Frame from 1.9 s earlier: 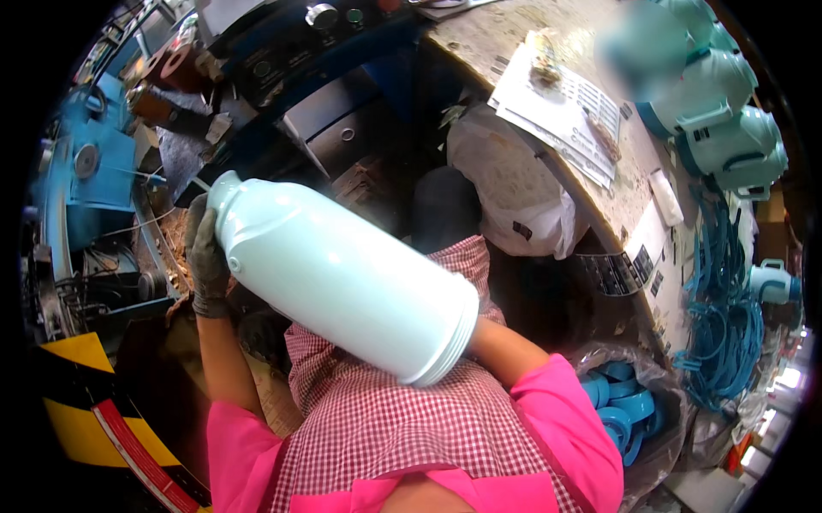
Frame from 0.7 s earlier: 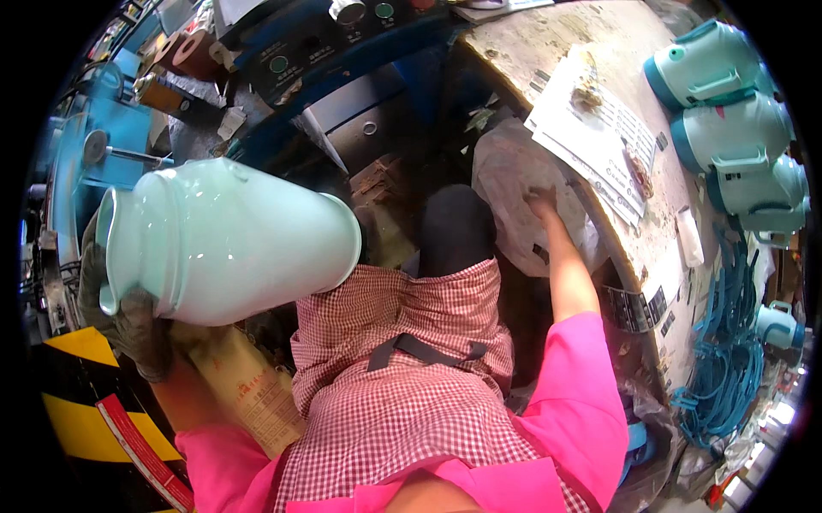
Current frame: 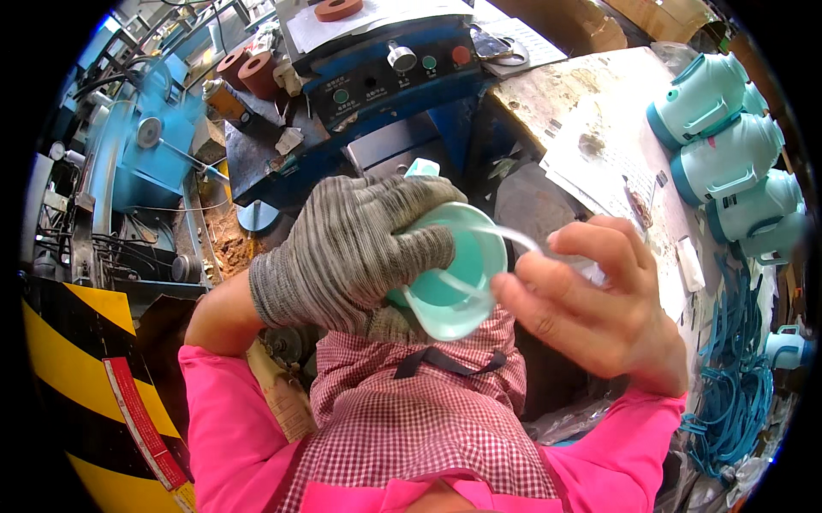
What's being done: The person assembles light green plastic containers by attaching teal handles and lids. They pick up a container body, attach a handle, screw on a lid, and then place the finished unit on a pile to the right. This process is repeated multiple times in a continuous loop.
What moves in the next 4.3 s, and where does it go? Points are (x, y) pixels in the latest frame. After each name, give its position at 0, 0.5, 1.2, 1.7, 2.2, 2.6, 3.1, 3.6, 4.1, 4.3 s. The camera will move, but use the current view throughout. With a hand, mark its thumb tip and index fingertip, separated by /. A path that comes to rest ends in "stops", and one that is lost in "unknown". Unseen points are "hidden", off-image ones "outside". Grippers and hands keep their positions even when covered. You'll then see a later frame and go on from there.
light green container body: (443, 267) (482, 297) (406, 279) (409, 273) (415, 268) (409, 270) (410, 266) (412, 267) (410, 298) (394, 280)
translucent white gasket ring: (488, 260) (499, 281) hidden hidden hidden hidden hidden hidden hidden hidden
brand logo sticker: hidden hidden hidden (645, 195) (645, 192) (425, 265) (418, 259) (422, 258) (380, 249) (378, 239)
left hand: (419, 324)/(458, 255) (454, 355)/(492, 297) (414, 170)/(413, 176) (413, 167)/(414, 172) (375, 201)/(371, 186) (393, 236)/(386, 206) (392, 235)/(387, 205) (414, 257)/(386, 203) (451, 178)/(460, 138) (423, 161)/(401, 153)
right hand: (531, 312)/(522, 280) (521, 347)/(528, 334) (640, 189)/(642, 193) (643, 192)/(645, 194) (635, 184)/(649, 194) (436, 260)/(452, 263) (437, 256)/(455, 261) (440, 255)/(457, 260) (612, 200)/(623, 193) (659, 286)/(663, 284)

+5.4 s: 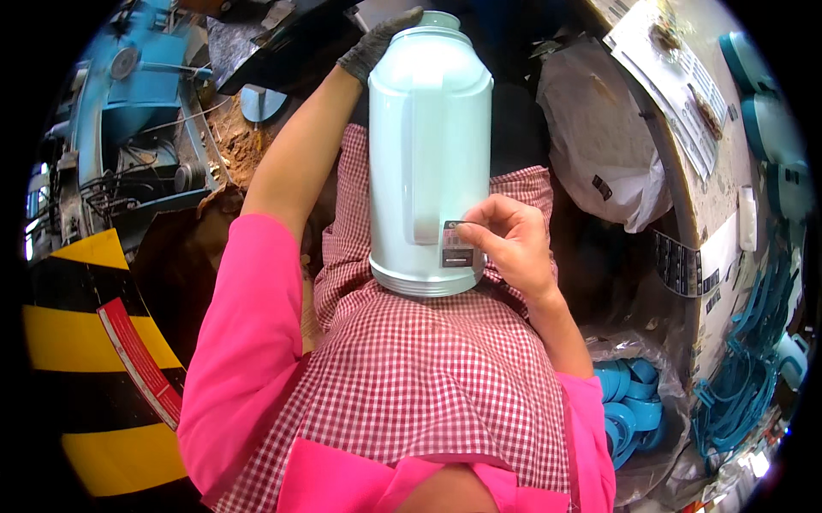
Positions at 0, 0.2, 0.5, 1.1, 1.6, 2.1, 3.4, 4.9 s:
light green container body: (429, 156) (425, 159) (424, 161) outside hidden hidden hidden hidden
light green container body: hidden hidden hidden hidden hidden (204, 107) (469, 140) (418, 75)
small black label sticker: (457, 244) (453, 244) (440, 254) outside hidden hidden hidden hidden
right hand: (456, 229)/(462, 227) (451, 231)/(458, 227) (490, 202)/(538, 173) unknown

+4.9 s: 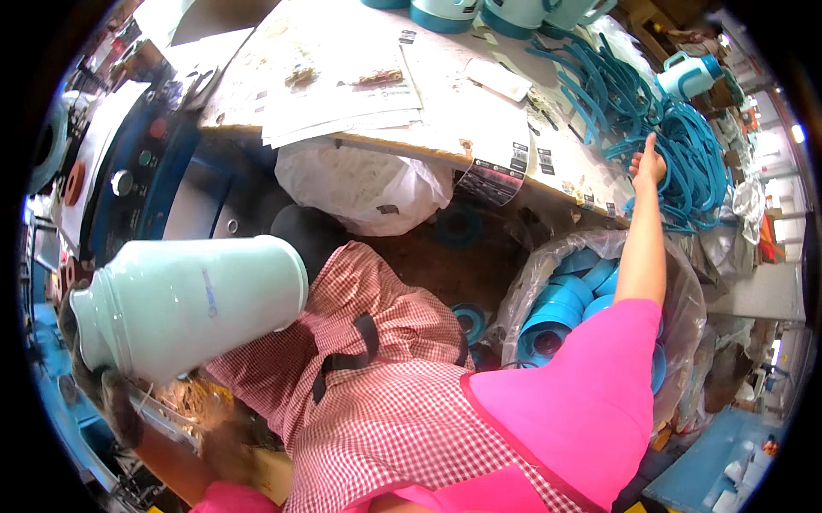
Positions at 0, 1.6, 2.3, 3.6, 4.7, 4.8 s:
light green container body: (190, 305) (271, 379) (280, 386) (223, 343) (208, 323) (205, 327)
teal carry handle: (649, 160) (181, 268) (204, 288) (259, 324) (237, 299) (230, 302)
left hand: (107, 370)/(87, 316) (213, 397)/(212, 383) (235, 386)/(222, 365) (123, 303)/(134, 291) (169, 313)/(139, 222) (171, 312)/(139, 227)
right hand: (641, 137)/(634, 152) (262, 296)/(247, 317) (336, 253)/(313, 324) (474, 220)/(487, 218) (214, 221)/(203, 200) (222, 223)/(199, 203)

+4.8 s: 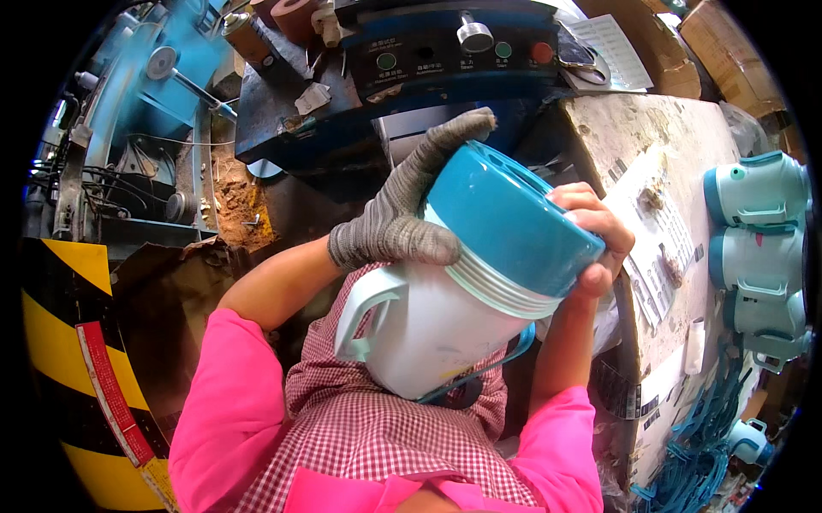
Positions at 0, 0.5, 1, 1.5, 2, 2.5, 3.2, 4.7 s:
light green container body: (443, 314) (436, 331) (419, 323) (406, 301) (410, 312) (419, 312) (461, 317) (765, 267)
light green container body: hidden hidden hidden hidden (274, 429) (274, 429) (274, 429) (234, 336)
teal carry handle: (514, 351) (483, 364) (461, 366) (452, 345) (461, 344) (463, 344) (398, 325) hidden
teal screw-on lid: (514, 218) (499, 243) (455, 207) (444, 166) (441, 183) (442, 181) (536, 201) (717, 268)
left hand: (447, 275)/(478, 117) (453, 313)/(494, 172) (446, 291)/(446, 171) (452, 235)/(448, 164) (456, 250)/(466, 179) (453, 241)/(465, 173) (541, 211)/(555, 199) (272, 305)/(252, 310)
right hand: (577, 285)/(562, 214) (589, 280)/(541, 216) (509, 233)/(512, 206) (507, 173)/(490, 181) (497, 192)/(493, 189) (483, 188)/(483, 186) (459, 349)/(457, 341) (413, 313)/(403, 280)

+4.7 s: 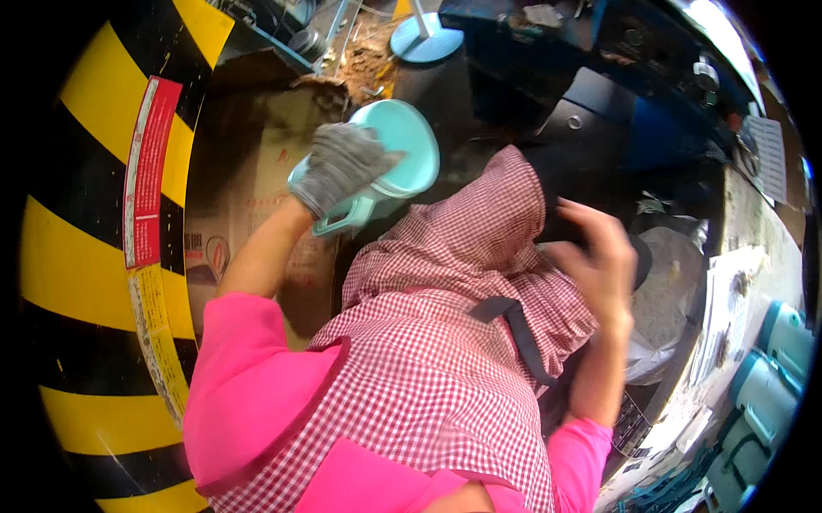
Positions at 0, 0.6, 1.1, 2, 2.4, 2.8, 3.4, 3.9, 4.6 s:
light green container body: (372, 164) (590, 220) (606, 236) (475, 63) (535, 111) (582, 124) (625, 290) (584, 337) (581, 249)
translucent white gasket ring: hidden hidden hidden hidden hidden hidden (690, 351) (647, 380) hidden
left hand: (398, 164)/(369, 160) (535, 187)/(487, 102) (487, 108)/(502, 101) outside (522, 69)/outside (652, 175)/(616, 56) (622, 353)/(695, 336) (598, 389)/(655, 370) (686, 264)/(713, 266)
right hand: (557, 244)/(570, 210) (630, 335)/(634, 318) (641, 362)/(637, 340) (638, 330)/(638, 324) (634, 276)/(630, 278) (633, 296)/(640, 294) (668, 409)/(690, 395) (635, 431)/(641, 421) (708, 355)/(707, 358)

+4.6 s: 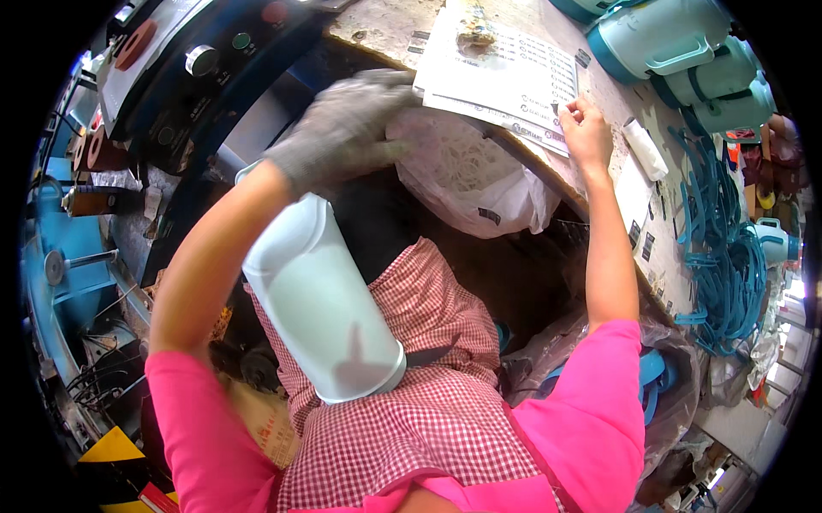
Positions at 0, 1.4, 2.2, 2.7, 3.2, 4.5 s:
light green container body: (319, 295) (303, 287) (325, 296) (321, 305) (318, 291) (330, 287)
brand logo sticker: (557, 110) (309, 278) hidden hidden hidden hidden
small black label sticker: hidden hidden hidden (627, 226) (631, 225) (370, 349)
left hand: (400, 140)/(420, 96) (272, 262)/(256, 231) (340, 243)/(329, 194) (240, 166)/(249, 161) (262, 161)/(268, 165) (275, 152)/(285, 156)
right hand: (561, 108)/(567, 110) (322, 271)/(347, 262) (532, 80)/(543, 91) (631, 223)/(639, 215) (632, 221)/(642, 209) (357, 341)/(360, 335)

